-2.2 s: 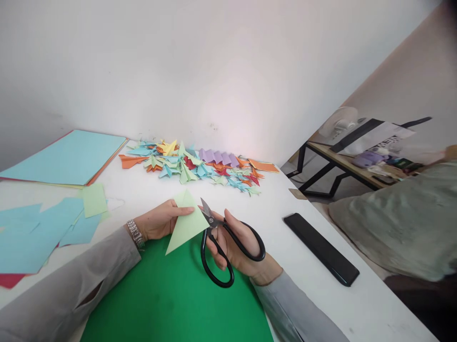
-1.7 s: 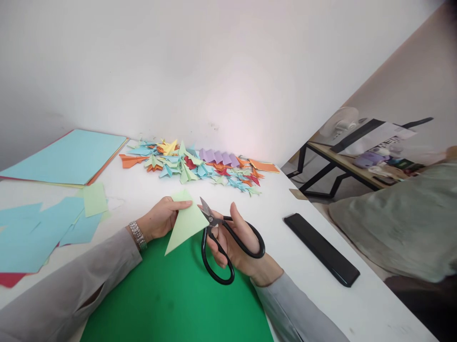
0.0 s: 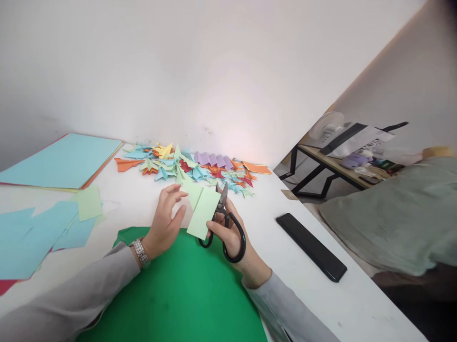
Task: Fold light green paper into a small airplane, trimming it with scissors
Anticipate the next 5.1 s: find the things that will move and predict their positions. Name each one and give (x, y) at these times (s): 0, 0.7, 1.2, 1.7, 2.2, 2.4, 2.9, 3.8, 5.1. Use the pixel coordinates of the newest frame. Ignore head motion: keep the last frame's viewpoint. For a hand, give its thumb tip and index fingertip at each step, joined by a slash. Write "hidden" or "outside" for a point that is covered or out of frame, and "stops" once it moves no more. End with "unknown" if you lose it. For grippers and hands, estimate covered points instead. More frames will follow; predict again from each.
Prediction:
black-handled scissors: (224, 220) (219, 220) (208, 236) (210, 231) stops
folded light green paper: (191, 196) (170, 189) (167, 191) (167, 195) (161, 196) (158, 195) (159, 195) (155, 191) (163, 194)
light green paper strip: (204, 213) (182, 196) (176, 192) (181, 196) (181, 197) (180, 198) (180, 199) (175, 195) (184, 203)
left hand: (185, 205)/(193, 196) (189, 202)/(190, 204) (184, 197)/(185, 195) (188, 199)/(186, 205) (180, 193)/(189, 195) (175, 189)/(188, 196) (189, 201)/(194, 206) (185, 201)/(188, 206) (188, 202)/(193, 206)
right hand: (207, 221)/(216, 188) (214, 214)/(207, 193) (207, 225)/(185, 215) (214, 213)/(192, 203) (218, 210)/(191, 204) (215, 214)/(189, 206) (216, 211)/(190, 206) (221, 208)/(191, 210) (223, 205)/(194, 203)

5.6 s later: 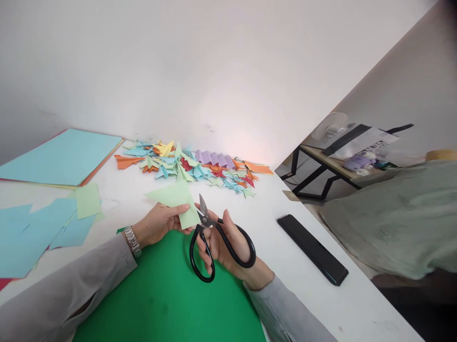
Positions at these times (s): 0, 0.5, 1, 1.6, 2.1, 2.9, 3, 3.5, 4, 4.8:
black-handled scissors: (215, 234) (237, 213) (231, 208) (239, 212) (246, 217) stops
folded light green paper: (166, 194) (160, 189) (165, 191) (168, 193) (196, 232) (199, 227) (194, 222) (189, 213) (186, 211) (181, 203)
light green paper strip: (186, 207) (178, 198) (183, 202) (185, 203) (192, 259) (131, 226) (125, 223) (95, 206) stops
left hand: (191, 206)/(198, 206) (184, 199)/(186, 203) (189, 205)/(181, 214) (193, 212)/(188, 216) (191, 270)/(190, 265) (107, 199)/(103, 194) (132, 194)/(120, 191) (195, 231)/(196, 189) (197, 225)/(187, 190) (193, 212)/(185, 188)
right hand: (223, 206)/(193, 205) (249, 197)/(219, 204) (228, 210)/(233, 199) (242, 217)/(242, 214) (203, 220)/(200, 221) (207, 213)/(206, 208) (205, 212)/(202, 208) (195, 198)/(188, 193) (197, 204)/(195, 188) (193, 207)/(191, 215)

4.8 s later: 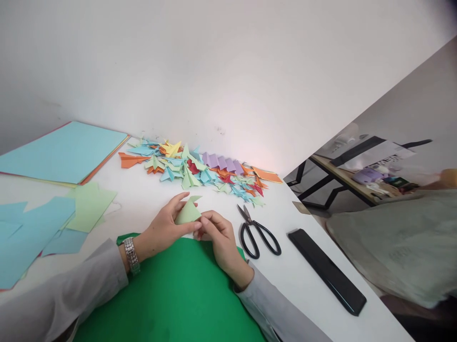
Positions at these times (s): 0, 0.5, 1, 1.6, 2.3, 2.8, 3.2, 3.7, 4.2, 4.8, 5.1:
folded light green paper: (188, 212) (187, 209) (184, 212) (193, 206) (193, 213) (195, 205) (195, 205) (195, 211) (195, 216) stops
left hand: (201, 223)/(192, 194) (184, 204)/(183, 189) (181, 203)/(172, 179) (176, 200)/(179, 176) (193, 227)/(199, 217) (193, 210)/(195, 214) (195, 211)/(197, 209) (194, 212)/(188, 214) (194, 208)/(188, 213) (193, 206)/(192, 212) (194, 205)/(193, 212)
right hand: (202, 218)/(198, 227) (208, 211)/(207, 221) (208, 222)/(198, 211) (201, 220)/(201, 208) (196, 228)/(197, 218) (201, 214)/(203, 220) (203, 211)/(204, 218) (201, 212)/(210, 206) (200, 212)/(202, 210) stops

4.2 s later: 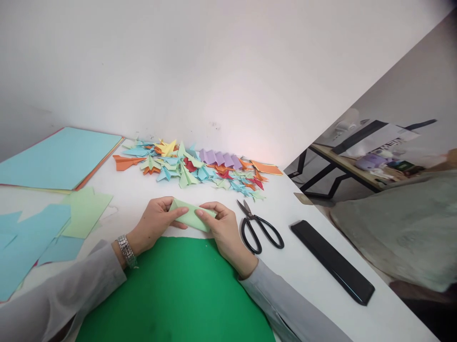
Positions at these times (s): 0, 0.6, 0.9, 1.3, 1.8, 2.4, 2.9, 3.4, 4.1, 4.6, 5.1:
folded light green paper: (192, 215) (192, 217) (192, 216) (191, 217) (192, 217) (190, 216) (190, 218) (191, 236) (195, 231) (194, 228) (195, 221)
left hand: (191, 207)/(186, 212) (189, 205)/(189, 212) (190, 204)/(190, 211) (189, 204)/(189, 212) (188, 203)/(188, 211) (188, 202)/(188, 209) (190, 209)/(186, 216) (191, 223)/(188, 228) (194, 219)/(186, 225) (195, 220)/(183, 218) (187, 200)/(181, 207)
right hand: (197, 210)/(199, 208) (196, 211)/(198, 211) (196, 211)/(197, 211) (196, 211)/(197, 212) (196, 211)/(197, 212) (197, 210)/(198, 213) (196, 213)/(198, 216) (188, 225)/(193, 230) (193, 221)/(204, 229) (195, 217)/(203, 225) (197, 212)/(205, 222)

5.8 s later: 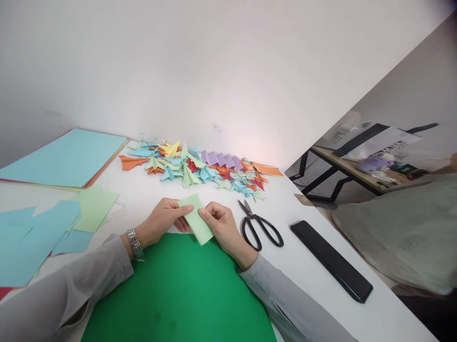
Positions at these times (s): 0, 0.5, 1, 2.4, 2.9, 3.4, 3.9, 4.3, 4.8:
folded light green paper: (196, 219) (197, 218) (197, 218) (198, 217) (198, 215) (195, 213) (199, 209) (201, 207) (204, 202)
left hand: (198, 208)/(192, 219) (195, 211)/(183, 226) (200, 214)/(188, 228) (203, 223)/(191, 242) (205, 222)/(187, 240) (205, 223)/(192, 239) (203, 222)/(190, 240) (205, 230)/(191, 237) (201, 218)/(188, 226)
right hand: (199, 210)/(206, 220) (199, 210)/(207, 220) (201, 209)/(207, 219) (201, 209)/(207, 219) (203, 207)/(208, 218) (201, 206)/(206, 218) (204, 203)/(208, 214) (205, 202)/(209, 213) (210, 199)/(213, 212)

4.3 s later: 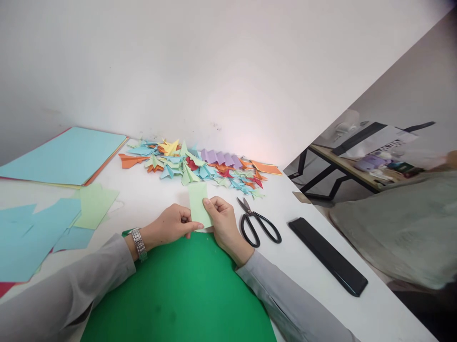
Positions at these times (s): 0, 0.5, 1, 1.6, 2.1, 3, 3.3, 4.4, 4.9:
folded light green paper: (200, 204) (203, 199) (199, 194) (198, 192) (207, 211) (203, 223) (201, 223) (179, 212) (179, 217)
left hand: (204, 226)/(190, 234) (200, 215)/(187, 223) (197, 208)/(186, 219) (193, 201)/(188, 211) (199, 216)/(193, 226) (198, 220)/(188, 231) (196, 217)/(186, 228) (196, 208)/(190, 206) (190, 199)/(186, 202)
right hand: (204, 199)/(208, 210) (209, 196)/(212, 209) (204, 199)/(207, 210) (196, 206)/(203, 223) (194, 211)/(197, 210) (209, 200)/(213, 202) (210, 201)/(215, 203) (185, 216)/(192, 224) (184, 220)/(195, 228)

